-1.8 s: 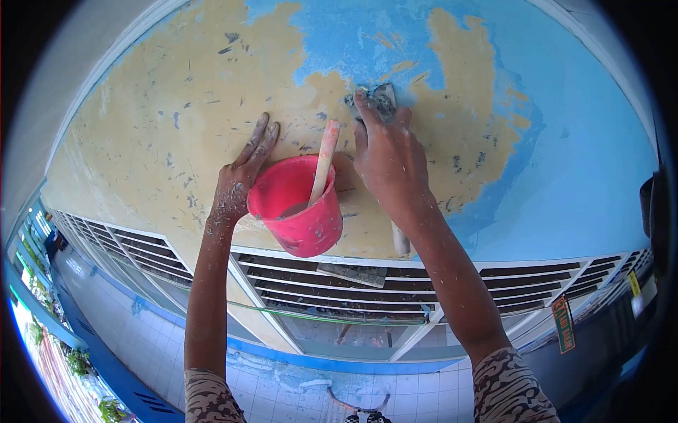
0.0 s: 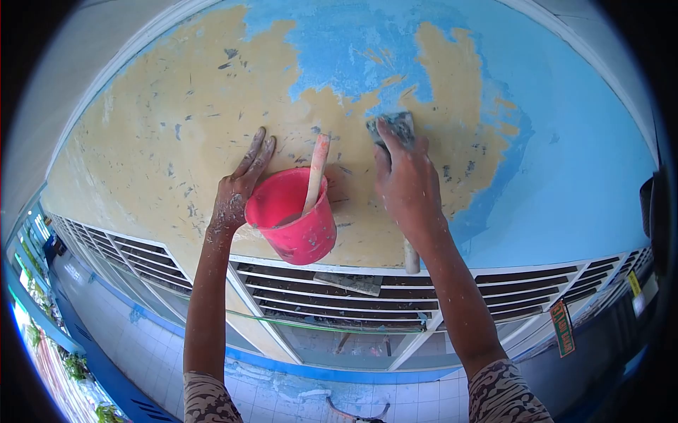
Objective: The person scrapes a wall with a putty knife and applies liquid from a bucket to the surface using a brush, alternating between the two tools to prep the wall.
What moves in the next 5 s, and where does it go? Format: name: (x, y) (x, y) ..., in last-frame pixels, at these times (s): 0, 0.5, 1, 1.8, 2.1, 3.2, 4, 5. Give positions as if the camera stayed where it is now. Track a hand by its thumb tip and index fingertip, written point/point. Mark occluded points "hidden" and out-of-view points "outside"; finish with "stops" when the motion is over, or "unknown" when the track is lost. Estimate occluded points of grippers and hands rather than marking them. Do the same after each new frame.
long-handled putty knife: (398, 167) (398, 149) (419, 171) (407, 173) (390, 142) (363, 137) (412, 261) (413, 421)
right hand: (380, 149)/(383, 122) (381, 135)/(385, 108) (401, 150)/(404, 126) (386, 153)/(391, 126) (367, 133)/(370, 104) (339, 128)/(340, 102) (395, 250)/(397, 227) (403, 416)/(403, 418)

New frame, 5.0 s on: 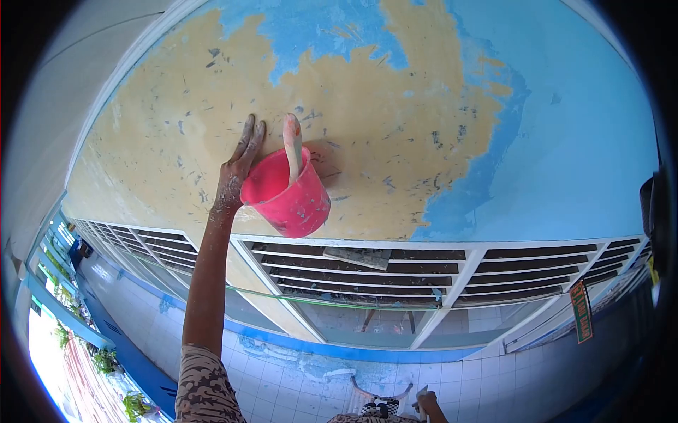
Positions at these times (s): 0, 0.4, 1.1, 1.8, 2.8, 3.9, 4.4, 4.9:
long-handled putty knife: (425, 402) (435, 402) (433, 349) (429, 140) (418, 123) (408, 96) (406, 100) (377, 100)
right hand: (416, 396)/(415, 398) (417, 398)/(418, 401) (430, 337)/(427, 344) (413, 111)/(419, 106) (399, 68)/(396, 86) (372, 42)/(375, 61) (366, 43)/(369, 60) (337, 48)/(342, 65)

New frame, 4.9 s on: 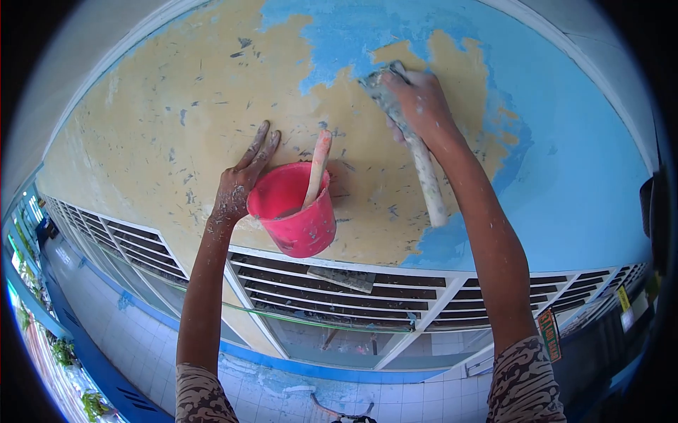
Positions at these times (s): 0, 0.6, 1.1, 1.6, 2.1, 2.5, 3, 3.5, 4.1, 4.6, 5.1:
long-handled putty knife: (410, 133) (404, 134) (397, 127) (388, 102) (416, 103) (453, 124) (449, 164) (446, 159) (412, 151) (423, 230) (443, 212)
right hand: (384, 74)/(382, 91) (375, 74)/(374, 92) (358, 66)/(360, 85) (357, 50)/(362, 67) (388, 43)/(386, 63) (431, 64)/(427, 82) (438, 105)/(430, 121) (445, 100)/(433, 115) (402, 88)/(394, 105) (428, 185)/(418, 200) (455, 161)/(439, 174)

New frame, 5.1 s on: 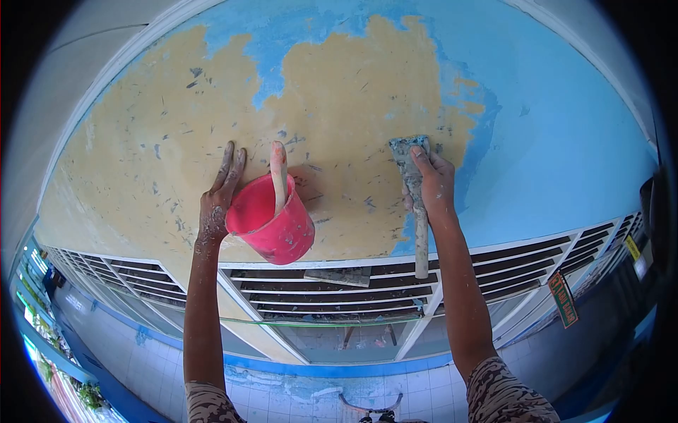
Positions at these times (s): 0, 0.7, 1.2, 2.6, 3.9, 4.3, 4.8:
pink plastic bucket with brush: (271, 220) (271, 219) (271, 219) (272, 220) (374, 375) (392, 379) (391, 376)
long-handled putty knife: (416, 196) (433, 183) (427, 162) (423, 362) (405, 325) (390, 323) (378, 328)
left hand: (254, 194)/(237, 151) (255, 194)/(237, 150) (257, 194)/(239, 149) (249, 192)/(242, 151) (354, 354)/(356, 335) (373, 358)/(383, 339) (370, 357)/(373, 345)
right hand: (418, 141)/(406, 158) (430, 132)/(420, 144) (426, 108)/(414, 122) (418, 345)/(417, 346) (400, 328)/(400, 328) (393, 320)/(392, 318) (398, 315)/(396, 295)

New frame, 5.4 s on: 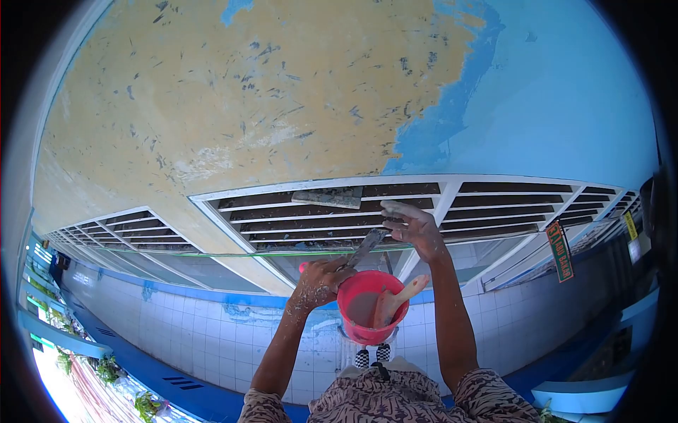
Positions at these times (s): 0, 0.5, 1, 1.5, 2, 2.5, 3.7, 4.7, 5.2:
pink plastic bucket with brush: (372, 307) (375, 306) (376, 305) (383, 308) (310, 215) (292, 141) (267, 110) stops
long-handled putty knife: (360, 254) (364, 255) (362, 253) (392, 247) (427, 314) (428, 301) outside outside outside
left hand: (350, 287)/(352, 273) (351, 286)/(355, 272) (351, 287)/(356, 271) (359, 291)/(365, 270) (276, 199)/(273, 162) (249, 117)/(238, 60) (243, 84)/(210, 29) (242, 82)/(215, 31) (224, 88)/(215, 37)
right hand: (392, 228)/(389, 206) (390, 239)/(390, 232) (382, 269)/(376, 240) (409, 240)/(400, 236) (422, 295)/(424, 297) (427, 289)/(423, 285) outside outside outside

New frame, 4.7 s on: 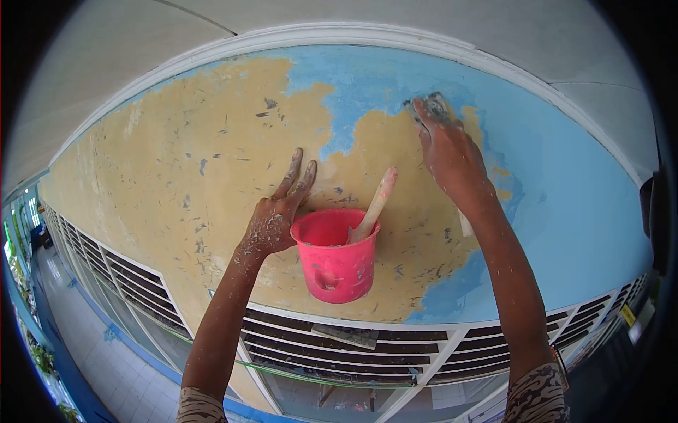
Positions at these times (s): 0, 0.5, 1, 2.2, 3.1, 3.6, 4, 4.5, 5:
pink plastic bucket with brush: (336, 254) (332, 256) (324, 257) (323, 265) (330, 318) (358, 340) (380, 313) (390, 313) (386, 314)
long-handled putty knife: (443, 146) (419, 124) (437, 130) (412, 136) (396, 141) (374, 141) (373, 142) (376, 161) (373, 179)
left hand: (319, 219)/(313, 162) (299, 217)/(310, 167) (295, 219)/(306, 171) (292, 229)/(300, 180) (299, 300)/(305, 270) (327, 320)/(334, 282) (355, 287)/(358, 244) (363, 286)/(362, 246) (358, 287)/(359, 250)
right hand: (422, 130)/(420, 103) (399, 113)/(388, 87) (413, 130)/(399, 105) (392, 144)/(373, 120) (373, 146)/(360, 129) (352, 148)/(340, 125) (350, 145)/(338, 126) (354, 170)/(340, 148) (363, 183)/(349, 163)

